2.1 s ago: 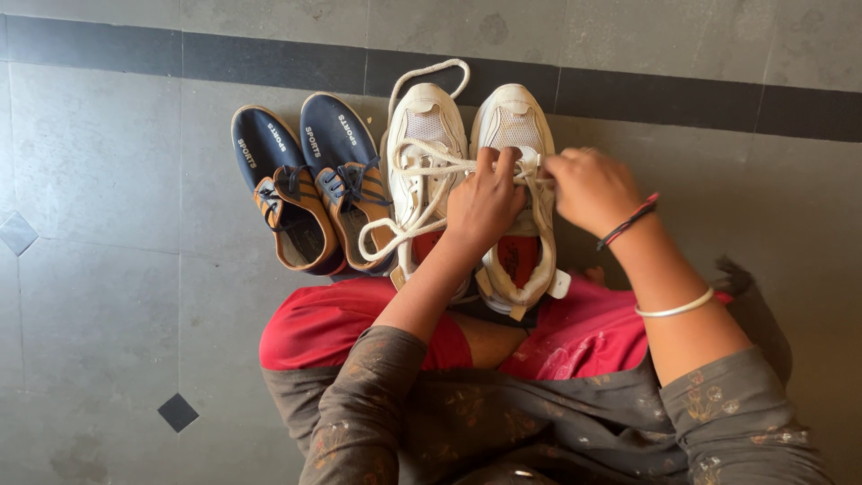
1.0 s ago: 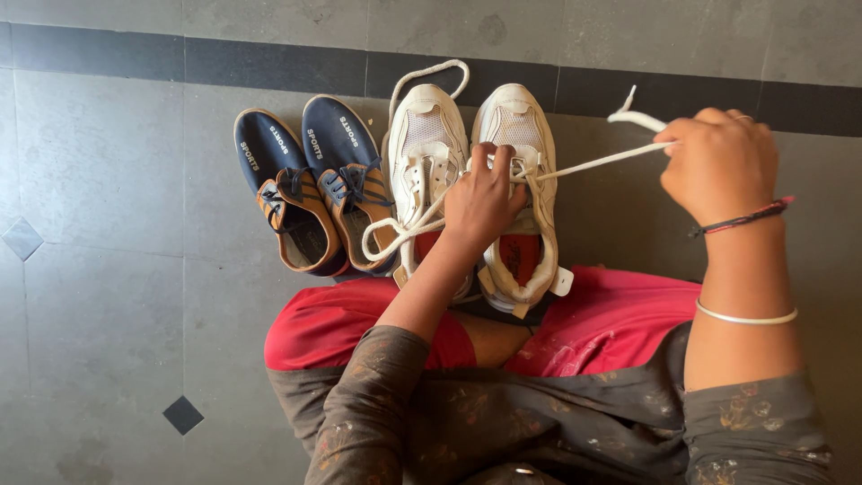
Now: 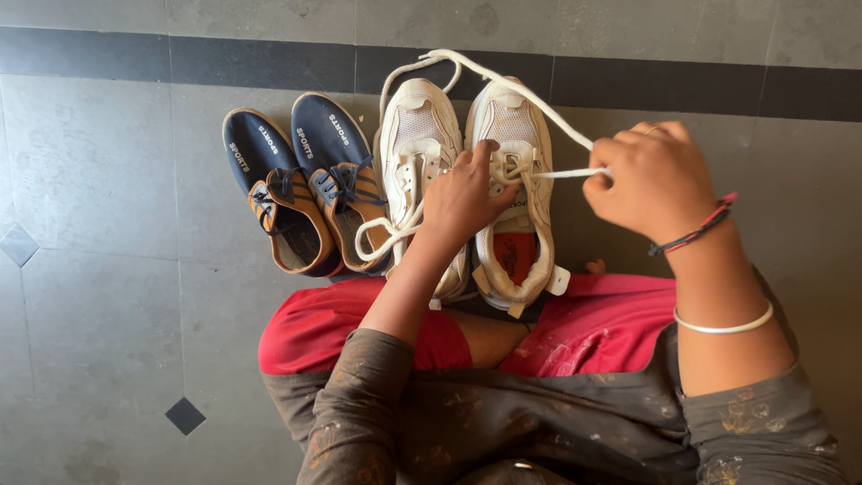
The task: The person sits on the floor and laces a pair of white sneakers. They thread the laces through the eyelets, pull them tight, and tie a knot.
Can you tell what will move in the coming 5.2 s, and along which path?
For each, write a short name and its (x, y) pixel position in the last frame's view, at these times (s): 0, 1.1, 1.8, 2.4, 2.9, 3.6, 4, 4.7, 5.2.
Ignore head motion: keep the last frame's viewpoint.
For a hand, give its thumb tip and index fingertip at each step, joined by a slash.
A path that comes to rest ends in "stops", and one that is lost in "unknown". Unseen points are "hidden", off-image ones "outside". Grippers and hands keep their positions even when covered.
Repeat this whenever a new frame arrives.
white shoelace: (532, 175) (541, 177) (521, 172) (519, 159) (497, 161) (517, 173) (494, 180) (488, 177) (486, 179)
left hand: (515, 190)/(488, 148) (448, 220)/(479, 203) (413, 256)/(401, 203) (534, 233)/(530, 223) (496, 219)/(509, 195) (503, 212)/(471, 200) (496, 205)/(482, 196) (479, 191)/(481, 182) (476, 178)/(470, 177)
right hand: (599, 172)/(606, 174) (851, 67)/(768, 105) (823, 103)/(844, 40) (642, 128)/(677, 53) (515, 190)/(491, 176) (706, 92)/(723, 89) (510, 179)/(507, 173) (499, 193)/(501, 180) (501, 190)/(493, 172)

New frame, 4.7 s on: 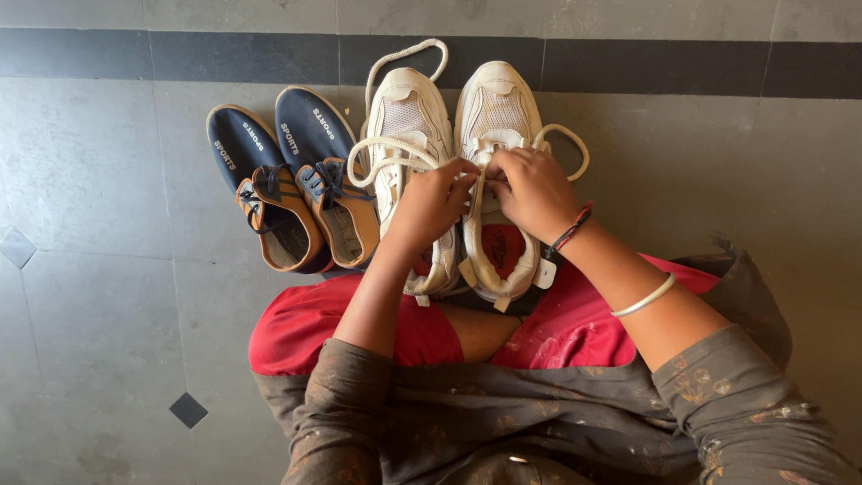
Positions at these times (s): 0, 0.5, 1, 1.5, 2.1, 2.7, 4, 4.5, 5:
left hand: (471, 181)/(474, 172) (467, 168)/(461, 167) (476, 176)/(467, 175) (447, 160)/(455, 164) (460, 183)/(468, 168) (443, 170)/(477, 149) (451, 169)/(456, 143) (469, 160)/(445, 178) (419, 147)/(419, 132)
right hand: (492, 183)/(493, 169) (494, 179)/(485, 161) (526, 173)/(516, 158) (529, 182)/(535, 169) (529, 181)/(532, 171) (528, 185)/(531, 176) (530, 182)/(532, 175) (529, 184)/(533, 180) (529, 181)/(534, 173)

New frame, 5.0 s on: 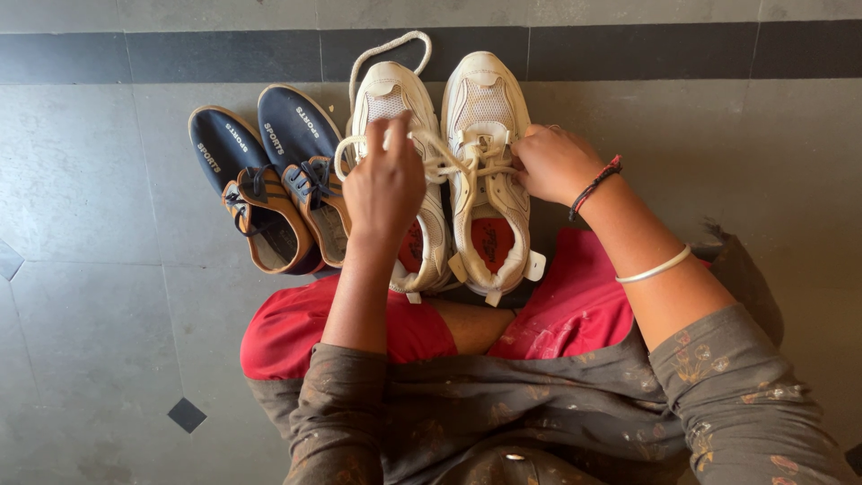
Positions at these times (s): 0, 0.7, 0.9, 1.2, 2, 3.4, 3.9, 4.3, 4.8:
white shoelace: (470, 167) (473, 165) (473, 166) (472, 163) (473, 163) (458, 161) (458, 164) (453, 173) (444, 174)
left hand: (406, 143)/(406, 127) (448, 164)/(444, 165) (434, 154)/(428, 154) (387, 147)/(387, 128) (446, 149)/(428, 159) (397, 132)/(391, 146) (403, 144)/(396, 151) (406, 200)/(378, 212) (396, 196)/(382, 196)
right hand: (520, 174)/(525, 165) (549, 152)/(551, 146) (555, 147)/(555, 145) (551, 142)/(549, 143) (543, 151)/(543, 155) (526, 163)/(523, 154) stops

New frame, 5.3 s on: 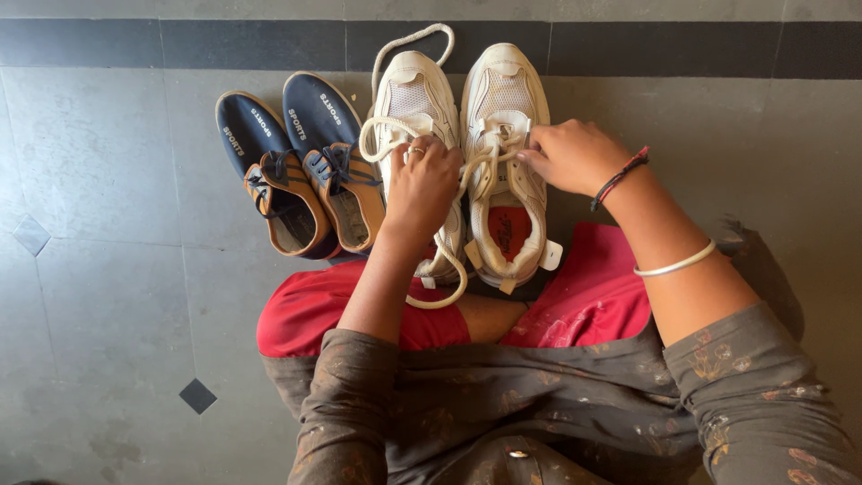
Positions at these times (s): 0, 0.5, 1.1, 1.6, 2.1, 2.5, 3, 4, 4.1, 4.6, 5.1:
white shoelace: (471, 163) (474, 153) (477, 156) (462, 157) (462, 154) (460, 154) (463, 149) (459, 144) (459, 144) (459, 143) (505, 153)
left hand: (447, 177)/(449, 160) (422, 135)/(429, 126) (460, 160)/(477, 146) (507, 172)/(501, 154) (496, 181)/(503, 163) (495, 176)/(496, 164) (511, 172)/(503, 162) (514, 181)/(503, 173) (512, 180)/(503, 171) (512, 178)/(506, 166) (506, 177)/(495, 144)
right hand: (521, 157)/(537, 153) (518, 187)/(527, 169) (539, 176)/(522, 165) (535, 172)/(523, 163) (538, 173)/(522, 161) (539, 175)/(521, 163) (539, 175)/(525, 164) (536, 178)/(530, 162) (533, 174)/(531, 163) (529, 158)/(531, 157) (573, 131)/(572, 130)

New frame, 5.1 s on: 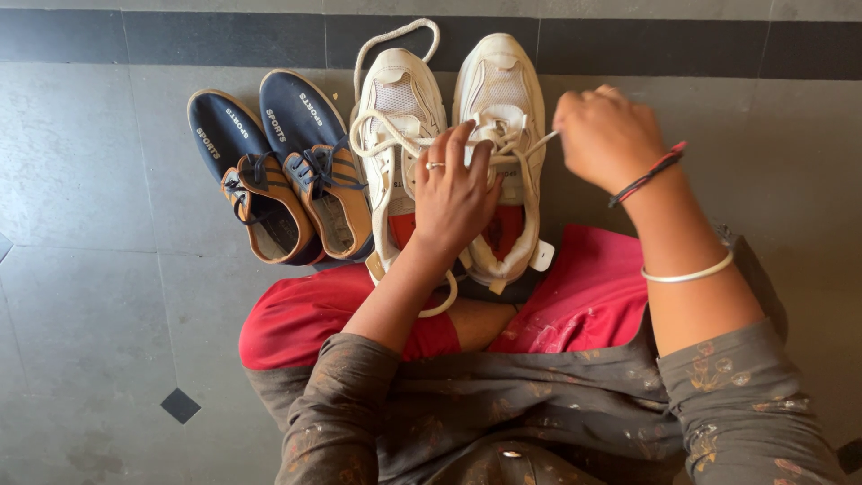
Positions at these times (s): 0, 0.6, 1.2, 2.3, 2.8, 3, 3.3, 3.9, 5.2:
white shoelace: (496, 151) (474, 145) (478, 140) (478, 140) (482, 143) stops
left hand: (497, 176)/(485, 143) (489, 189)/(450, 188) (477, 182)/(454, 194) stops
right hand: (565, 129)/(563, 128) (530, 151)/(541, 149) (554, 155)/(550, 127) (533, 155)/(533, 150) (576, 149)/(572, 149) (563, 148)/(568, 138) (518, 155)/(530, 152) (555, 130)/(554, 125) (529, 152)/(531, 150)

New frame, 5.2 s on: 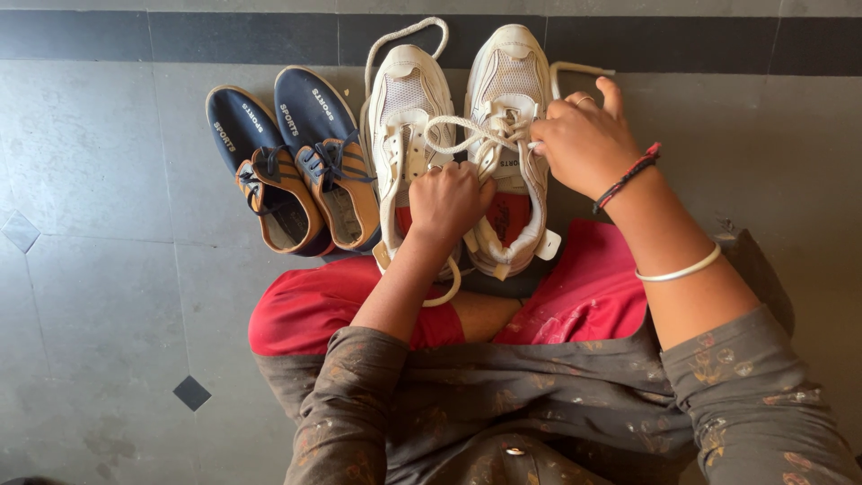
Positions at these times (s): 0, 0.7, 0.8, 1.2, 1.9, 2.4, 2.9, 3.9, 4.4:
white shoelace: (497, 136) (500, 135) (501, 136) (501, 137) (505, 141) (525, 144) (510, 138) stops
right hand: (541, 145)/(543, 144) (563, 132)/(559, 128) (546, 144)/(545, 137) (550, 151)/(549, 157) (552, 149)/(549, 152) (590, 118)/(592, 121) (542, 142)/(544, 146) (540, 145)/(546, 146) (548, 127)/(558, 124)

